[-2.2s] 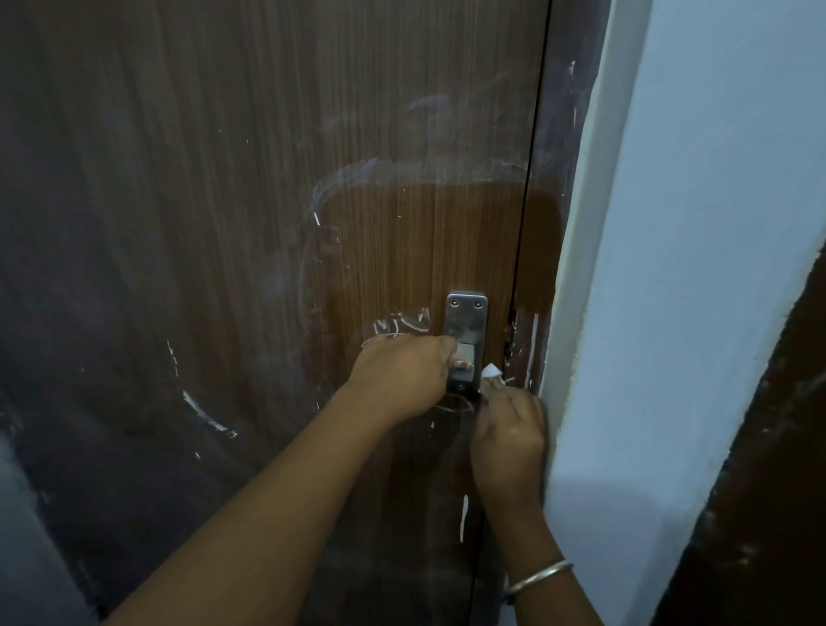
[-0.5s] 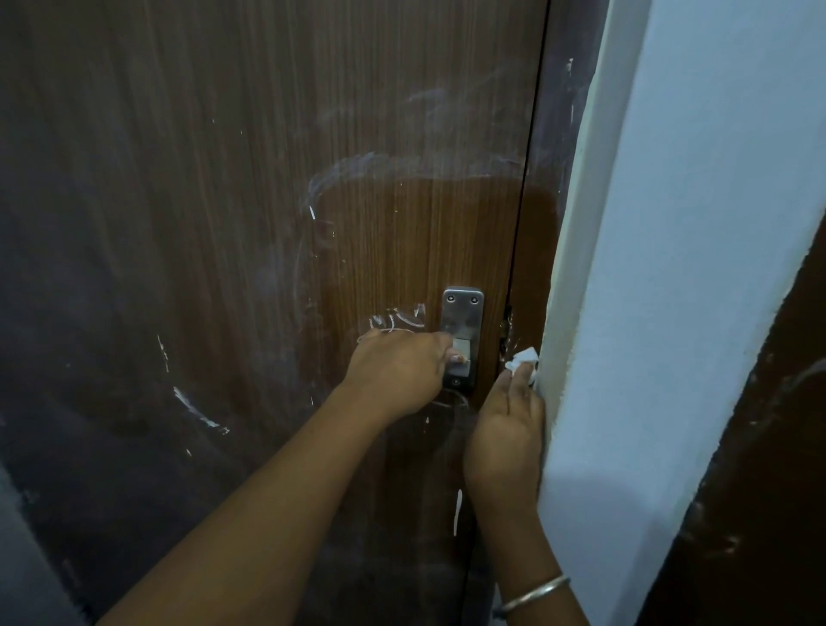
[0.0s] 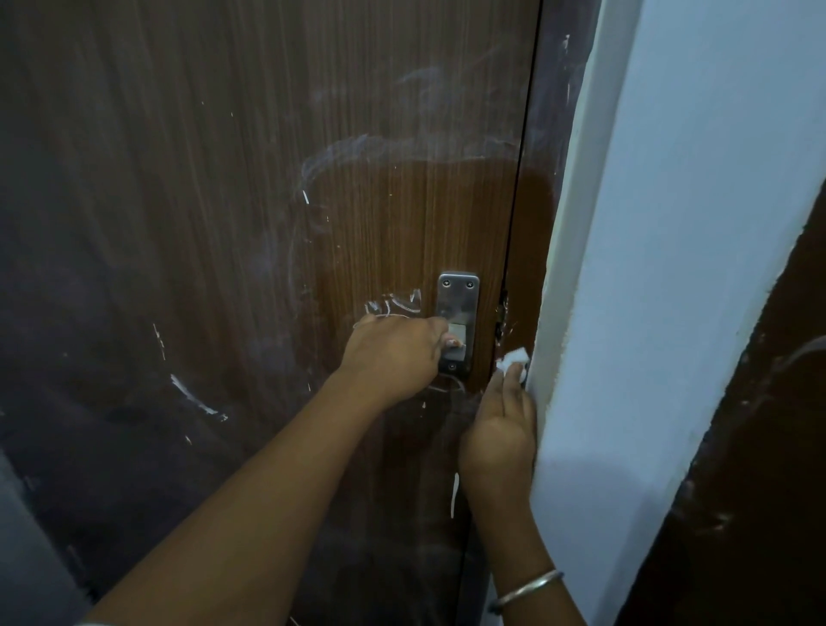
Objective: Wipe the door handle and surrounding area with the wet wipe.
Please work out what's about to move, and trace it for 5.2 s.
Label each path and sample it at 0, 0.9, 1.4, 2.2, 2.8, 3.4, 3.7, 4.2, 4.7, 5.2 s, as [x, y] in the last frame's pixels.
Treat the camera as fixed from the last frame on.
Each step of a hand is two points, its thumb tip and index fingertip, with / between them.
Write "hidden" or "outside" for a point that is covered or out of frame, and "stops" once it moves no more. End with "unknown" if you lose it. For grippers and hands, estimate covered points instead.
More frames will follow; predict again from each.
white wet wipe: [514, 361] [519, 346] [484, 351] [480, 389] [442, 398] [388, 386] [388, 383] [348, 378] [325, 361] [338, 372]
left hand: [447, 333]/[442, 342] [446, 332]/[439, 342] [408, 356]/[422, 322] [394, 335]/[402, 332] [390, 339]/[401, 330] [371, 343]/[404, 324] [356, 341]/[403, 322] [314, 361]/[345, 332] [304, 392]/[326, 368] [348, 388]/[348, 371]
right hand: [475, 434]/[498, 384] [478, 412]/[508, 368] [477, 382]/[483, 352] [474, 393]/[482, 378] [436, 408]/[444, 393] [387, 403]/[385, 388] [385, 403]/[384, 390] [350, 402]/[349, 388] [331, 384]/[327, 377] [361, 398]/[344, 393]

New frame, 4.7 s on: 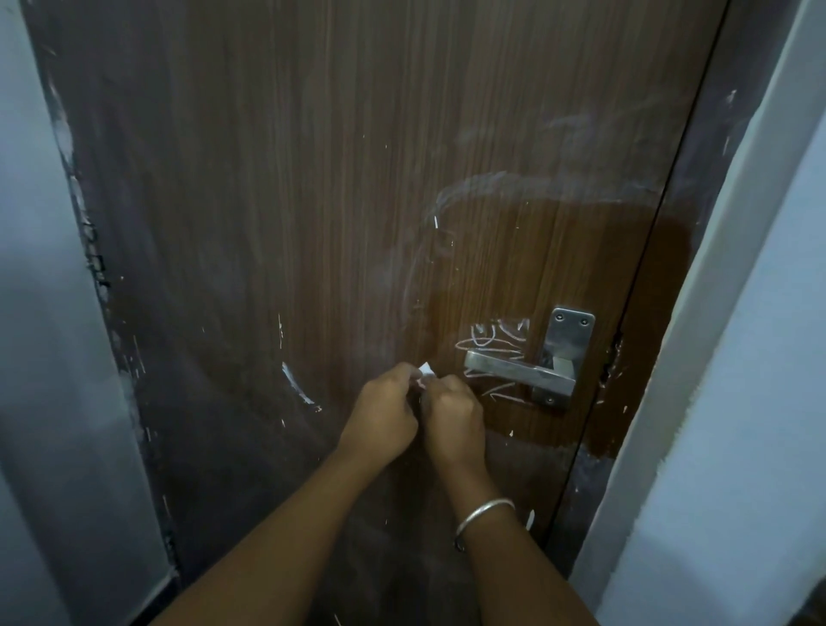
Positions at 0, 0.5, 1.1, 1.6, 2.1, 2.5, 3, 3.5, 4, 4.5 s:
white wet wipe: [425, 373] [434, 385] [467, 396] [486, 398] [504, 395] [506, 394] [508, 391] [509, 389] [496, 382] [480, 376]
left hand: [404, 399]/[426, 380] [442, 403]/[443, 386] [464, 415]/[471, 403] [490, 405]/[482, 389] [506, 399]/[499, 394] [511, 401]/[508, 397] [516, 401]/[511, 392] [520, 403]/[516, 389] [507, 389]/[505, 388] [500, 386]/[501, 382]
right hand: [426, 396]/[423, 389] [463, 414]/[445, 407] [571, 356]/[553, 359] [577, 358]/[559, 360] [575, 357]/[560, 363] [577, 358]/[560, 363] [570, 357]/[555, 376] stops

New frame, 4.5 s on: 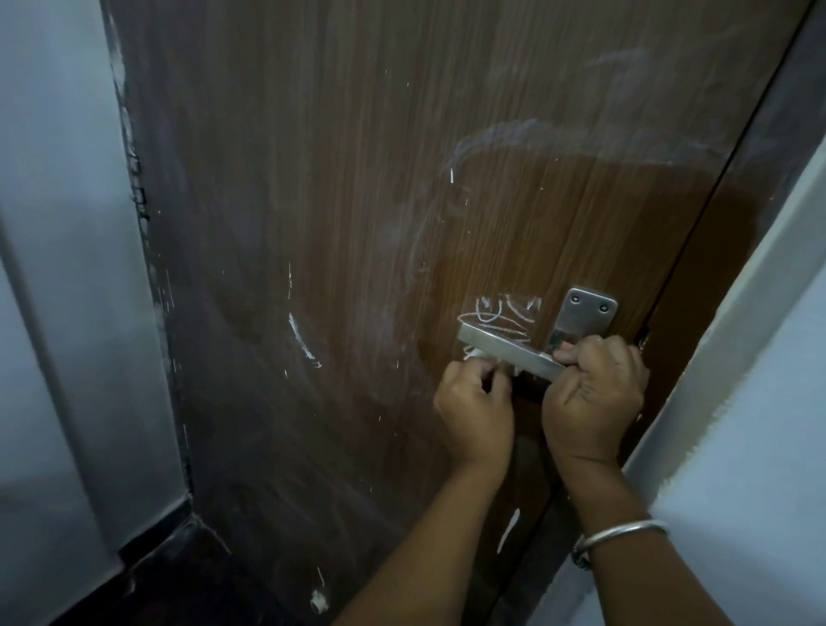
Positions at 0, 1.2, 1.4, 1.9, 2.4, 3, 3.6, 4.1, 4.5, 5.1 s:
white wet wipe: [480, 355] [439, 334] [447, 331] [465, 350] [482, 344] [504, 336] [449, 323] [440, 315] [431, 305] [471, 320]
left hand: [500, 369]/[502, 365] [451, 340]/[450, 336] [460, 342]/[462, 337] [485, 362]/[489, 361] [517, 375]/[521, 372] [501, 362]/[506, 357] [461, 340]/[465, 337] [453, 322]/[453, 319] [438, 307]/[434, 309] [477, 335]/[474, 329]

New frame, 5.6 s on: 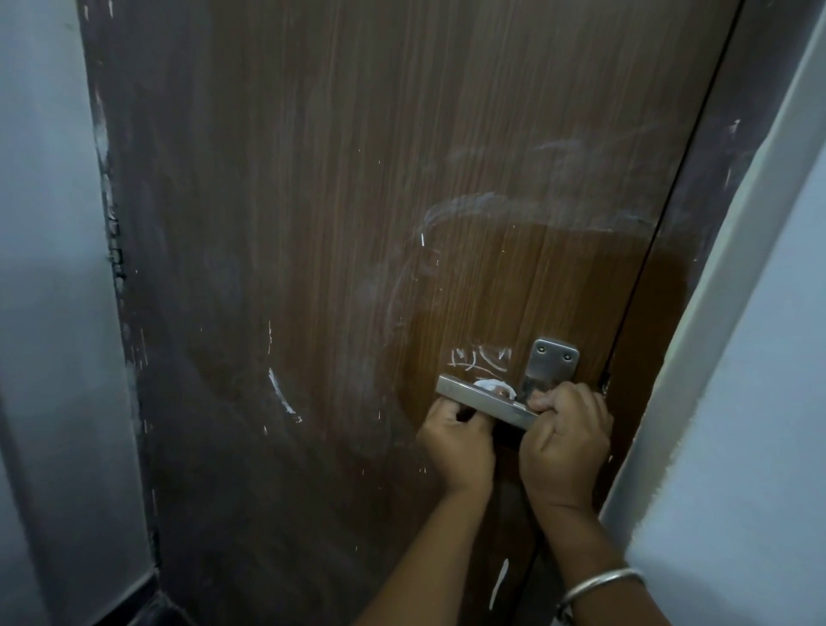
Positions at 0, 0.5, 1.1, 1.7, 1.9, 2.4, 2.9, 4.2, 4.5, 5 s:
white wet wipe: [494, 387] [477, 378] [443, 363] [434, 359] [436, 355] [446, 328] [464, 326] [465, 354] [452, 318] [461, 320]
left hand: [493, 410]/[493, 392] [481, 394]/[478, 388] [445, 371]/[442, 367] [437, 374]/[435, 371] [443, 367]/[441, 362] [446, 341]/[443, 336] [463, 338]/[456, 337] [462, 353]/[471, 349] [449, 340]/[451, 319] [459, 378]/[463, 376]
right hand: [558, 401]/[534, 408] [558, 401]/[533, 409] [559, 402]/[532, 407] [557, 399]/[534, 409] [556, 400]/[532, 409] [558, 401]/[532, 409] [556, 402]/[533, 409] [517, 371]/[506, 352] [460, 360]/[452, 332] [480, 341]/[474, 335]

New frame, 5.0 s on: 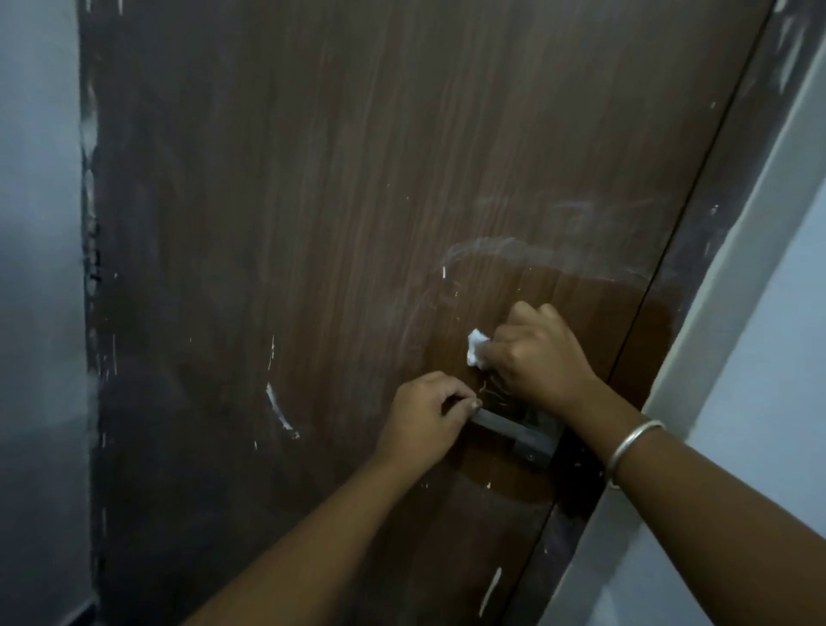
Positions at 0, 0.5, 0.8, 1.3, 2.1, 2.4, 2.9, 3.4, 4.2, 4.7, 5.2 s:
white wet wipe: [476, 348] [485, 359] [502, 379] [482, 363] [499, 397] [527, 355] [568, 359] [594, 336] [431, 339] [605, 283] [609, 434]
left hand: [477, 403]/[481, 401] [476, 400]/[476, 403] [475, 402]/[476, 402] [474, 405]/[473, 407] [471, 408]/[473, 409] [471, 409]/[472, 411] [470, 411]/[473, 414] [469, 412]/[474, 413] [462, 410]/[471, 403] [463, 429]/[481, 411] [469, 469]/[474, 384]
right hand: [494, 368]/[489, 363] [520, 385]/[503, 375] [498, 385]/[500, 372] [484, 379]/[488, 374] [507, 406]/[511, 409] [534, 373]/[541, 368] [565, 364]/[574, 365] [611, 348]/[603, 323] [451, 363]/[419, 352] [605, 350]/[597, 286] [553, 490]/[603, 435]

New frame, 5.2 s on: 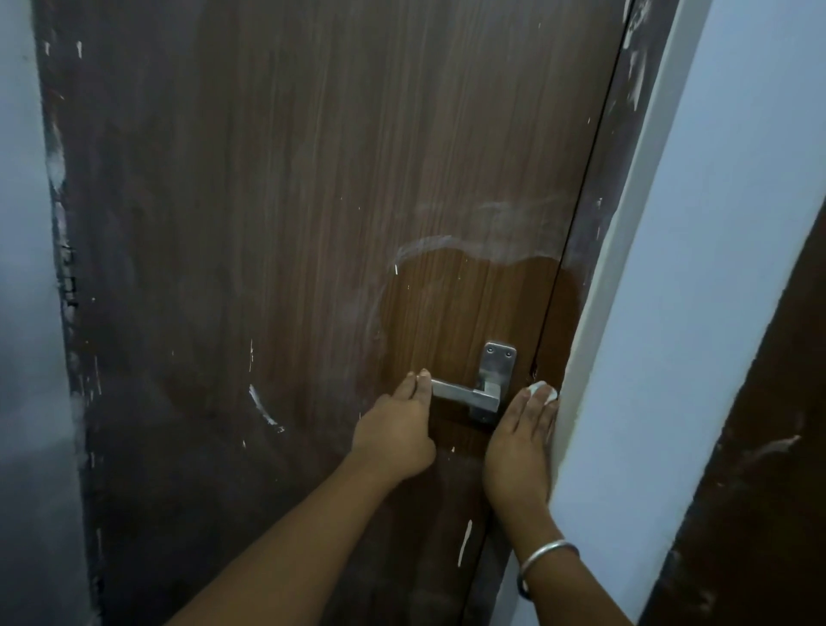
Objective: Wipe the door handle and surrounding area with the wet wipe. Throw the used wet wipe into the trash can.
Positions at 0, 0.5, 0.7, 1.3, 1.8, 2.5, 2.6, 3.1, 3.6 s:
white wet wipe: [543, 391] [514, 441] [464, 430] [521, 457] [506, 503] outside hidden hidden hidden
left hand: [429, 431]/[428, 361] [434, 478]/[416, 406] [419, 476]/[410, 413] [395, 485]/[401, 425] [497, 506]/[511, 482] outside unknown
right hand: [504, 444]/[538, 392] [452, 479]/[493, 435] [414, 490]/[444, 429] [459, 500]/[502, 459] [502, 511]/[496, 492] outside unknown

